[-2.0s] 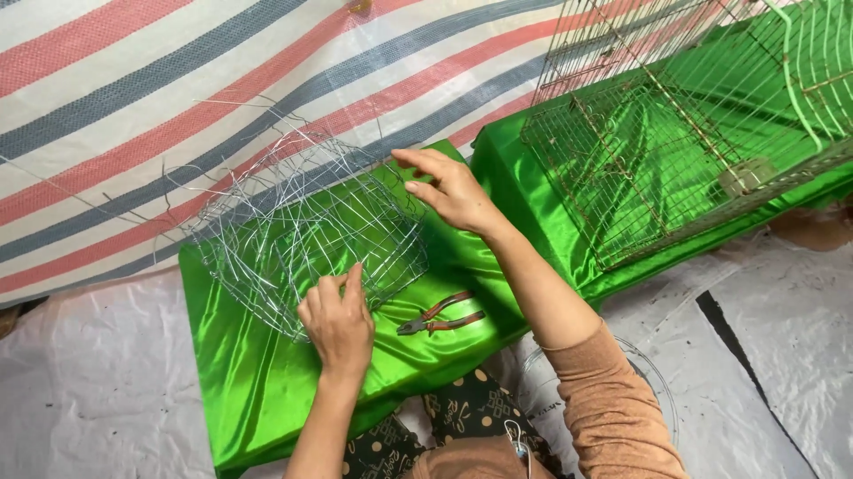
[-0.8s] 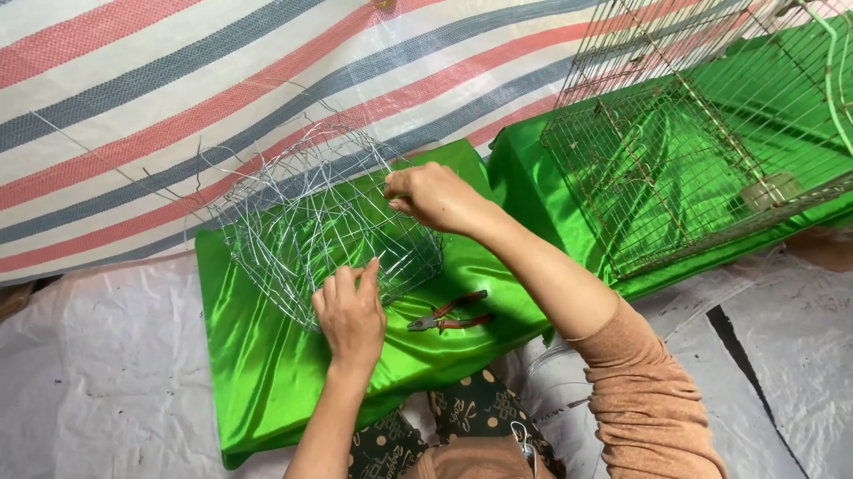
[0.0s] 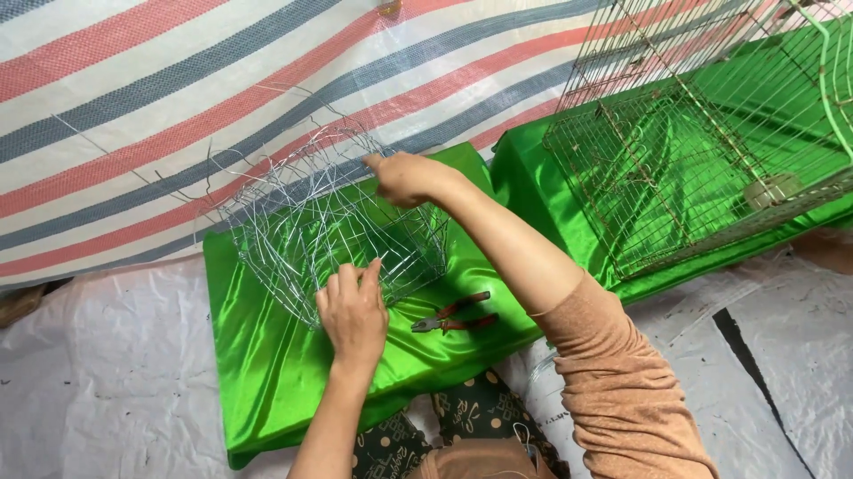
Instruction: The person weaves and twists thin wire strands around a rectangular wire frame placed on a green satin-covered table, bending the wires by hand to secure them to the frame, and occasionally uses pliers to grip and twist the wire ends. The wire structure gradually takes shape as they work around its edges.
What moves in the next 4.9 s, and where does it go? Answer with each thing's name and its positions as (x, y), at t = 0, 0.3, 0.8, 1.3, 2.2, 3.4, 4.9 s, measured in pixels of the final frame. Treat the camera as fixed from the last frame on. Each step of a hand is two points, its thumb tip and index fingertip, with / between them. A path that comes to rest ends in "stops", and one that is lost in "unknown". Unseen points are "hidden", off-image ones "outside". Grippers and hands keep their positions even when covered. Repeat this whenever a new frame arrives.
left hand: (372, 276)/(378, 264) (370, 276)/(378, 263) (372, 276)/(380, 265) (376, 275)/(367, 255) (365, 281)/(362, 275) (375, 286)/(364, 284) (372, 288)/(358, 282)
right hand: (381, 196)/(373, 172) (383, 182)/(381, 165) (386, 192)/(398, 204) (385, 268)/(380, 256) (382, 266)/(390, 259) (364, 273)/(354, 270) (343, 249)/(350, 262)

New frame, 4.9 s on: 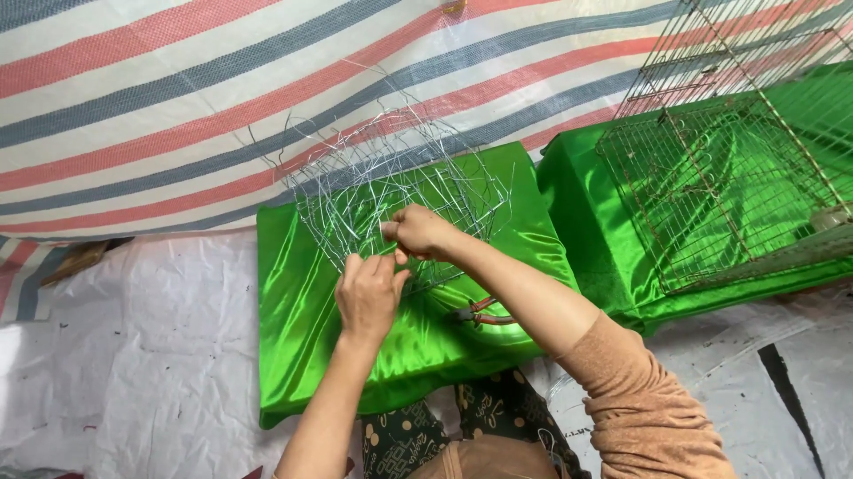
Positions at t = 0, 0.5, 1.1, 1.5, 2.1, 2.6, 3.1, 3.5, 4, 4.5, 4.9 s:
silver wire basket frame: (393, 202) (396, 197) (391, 194) (394, 192) (394, 184) (390, 186) (393, 191) (397, 185) (399, 185) (394, 190) (401, 188)
left hand: (406, 271)/(393, 264) (398, 270)/(400, 269) (394, 261)/(396, 252) (405, 270)/(391, 240) (407, 260)/(396, 240) (382, 265)/(391, 243) (430, 291)/(400, 257) (418, 274)/(420, 267) (426, 275)/(425, 265) (408, 270)/(418, 263) (415, 270)/(419, 262)
right hand: (384, 229)/(388, 243) (388, 253)/(406, 259) (420, 284)/(403, 272) (409, 289)/(407, 234) (410, 284)/(415, 272) (412, 280)/(403, 270) (413, 267)/(414, 263) (412, 268)/(417, 264) (411, 261)/(418, 262) (412, 256)/(421, 262) (422, 259)/(420, 227)

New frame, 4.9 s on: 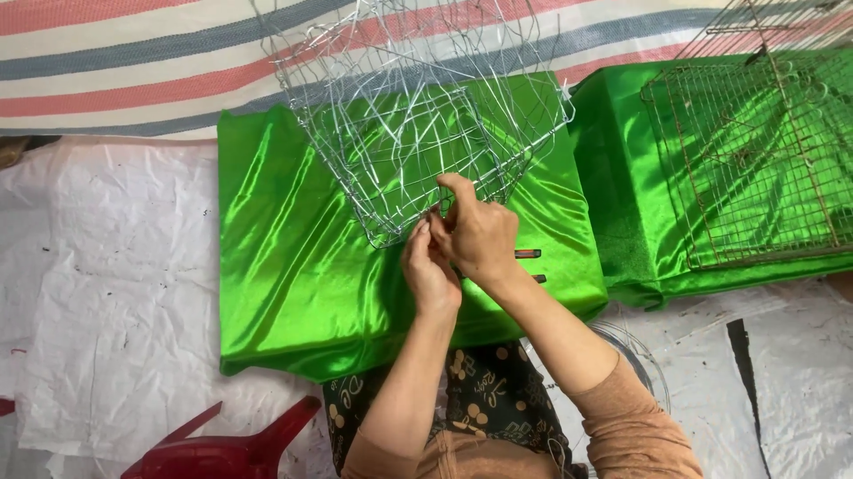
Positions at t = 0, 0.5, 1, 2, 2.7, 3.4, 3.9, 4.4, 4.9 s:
red and black pliers: (520, 263) (520, 263) (520, 263) (480, 268) (476, 297) (470, 259) (470, 256) (471, 256) (507, 245)
left hand: (424, 223)/(430, 214) (418, 221)/(420, 214) (431, 232)/(426, 219) (423, 221)/(425, 198) (412, 220)/(412, 196) (413, 218)/(412, 202) (421, 212)/(409, 208) (419, 212)/(408, 208) (416, 212)/(408, 198)
right hand: (438, 213)/(445, 175) (443, 224)/(446, 204) (427, 211)/(438, 223) (488, 275)/(485, 268) (493, 337)/(432, 292) (490, 262)/(447, 258) (492, 255)/(463, 261) (487, 256)/(472, 270) (515, 284)/(499, 252)

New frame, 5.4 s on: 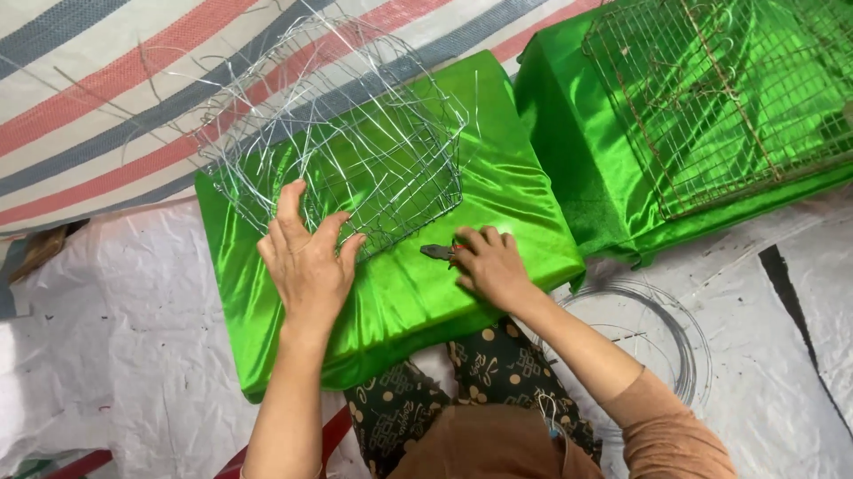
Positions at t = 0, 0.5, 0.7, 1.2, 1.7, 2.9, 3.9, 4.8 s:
silver wire basket frame: (340, 146) (340, 146) (337, 144) (338, 152) (337, 147) (332, 152) (331, 153) (322, 157)
left hand: (361, 232)/(344, 225) (368, 229)/(341, 224) (368, 233)/(342, 224) (355, 241)/(344, 229) (356, 240)/(343, 229) (330, 265)/(347, 247) (361, 235)/(355, 234) (372, 235)/(356, 237)
right hand: (460, 277)/(460, 257) (359, 252)/(368, 243) (360, 245)/(366, 242) (367, 246)/(363, 237) (387, 246)/(396, 237) (369, 247)/(376, 241) (366, 236)/(372, 232) (361, 249)/(378, 246)

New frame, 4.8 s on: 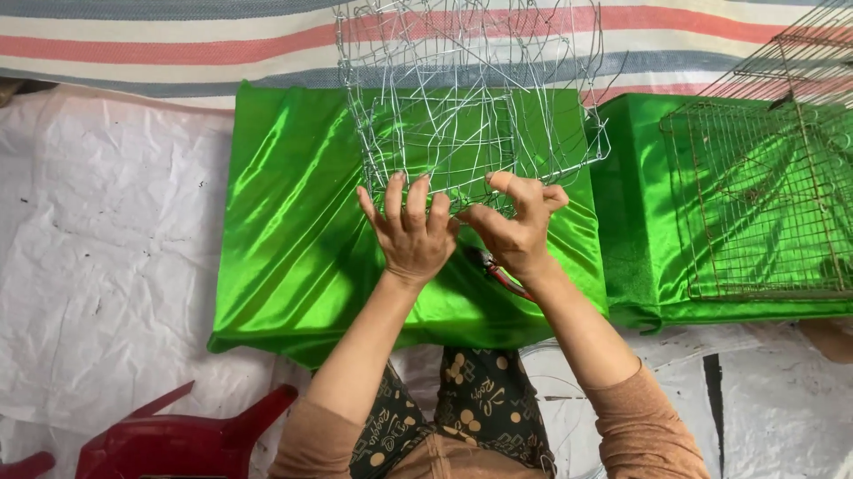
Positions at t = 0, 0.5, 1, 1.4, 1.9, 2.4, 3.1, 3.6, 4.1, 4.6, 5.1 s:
silver wire basket frame: (460, 106) (470, 107) (468, 105) (473, 105) (473, 105) (474, 104) (479, 103) (477, 103) (478, 105) (470, 109) (468, 112)
left hand: (459, 203)/(443, 198) (461, 204)/(442, 202) (440, 202)/(441, 199) (440, 201)/(441, 196) (448, 195)/(438, 191) (461, 207)/(439, 191) (463, 204)/(437, 189) (470, 206)/(436, 194) (459, 200)/(437, 192) (449, 230)/(444, 210) (449, 208)/(449, 200)
right hand: (460, 209)/(472, 214) (453, 203)/(471, 208) (461, 191)/(467, 202) (458, 195)/(463, 191) (460, 197)/(462, 185) (477, 192)/(471, 193) (479, 188)/(467, 187) (463, 195)/(468, 206) (463, 193)/(463, 196) (460, 194)/(460, 173) (459, 197)/(461, 189)

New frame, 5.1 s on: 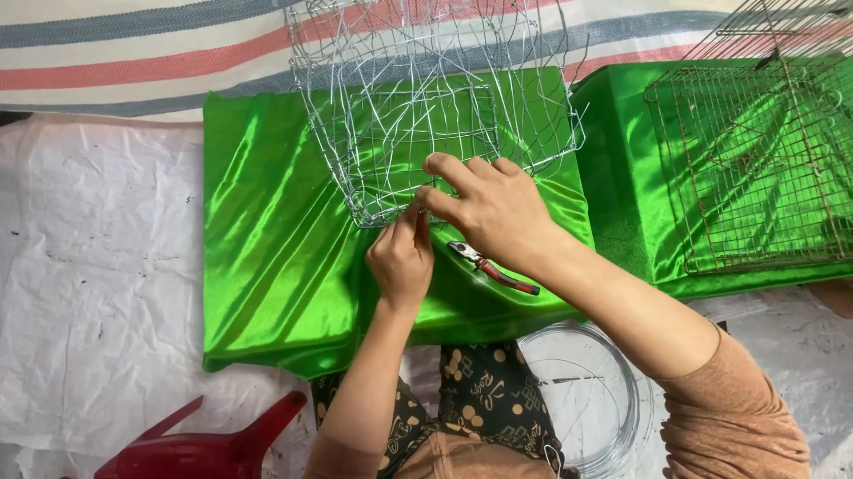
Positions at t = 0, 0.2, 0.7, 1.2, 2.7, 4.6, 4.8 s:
silver wire basket frame: (429, 109) (431, 106) (429, 107) (435, 110) (437, 122) (460, 113) (460, 113)
left hand: (422, 210)/(422, 202) (427, 209)/(426, 197) (431, 211)/(432, 208) (427, 212)/(425, 208) (377, 238)/(376, 231) unknown
right hand: (428, 200)/(429, 191) (433, 186)/(433, 185) (415, 181)/(431, 189) (420, 192)/(424, 188) (527, 216)/(556, 190) (521, 283)/(539, 256) (529, 262)/(554, 228)

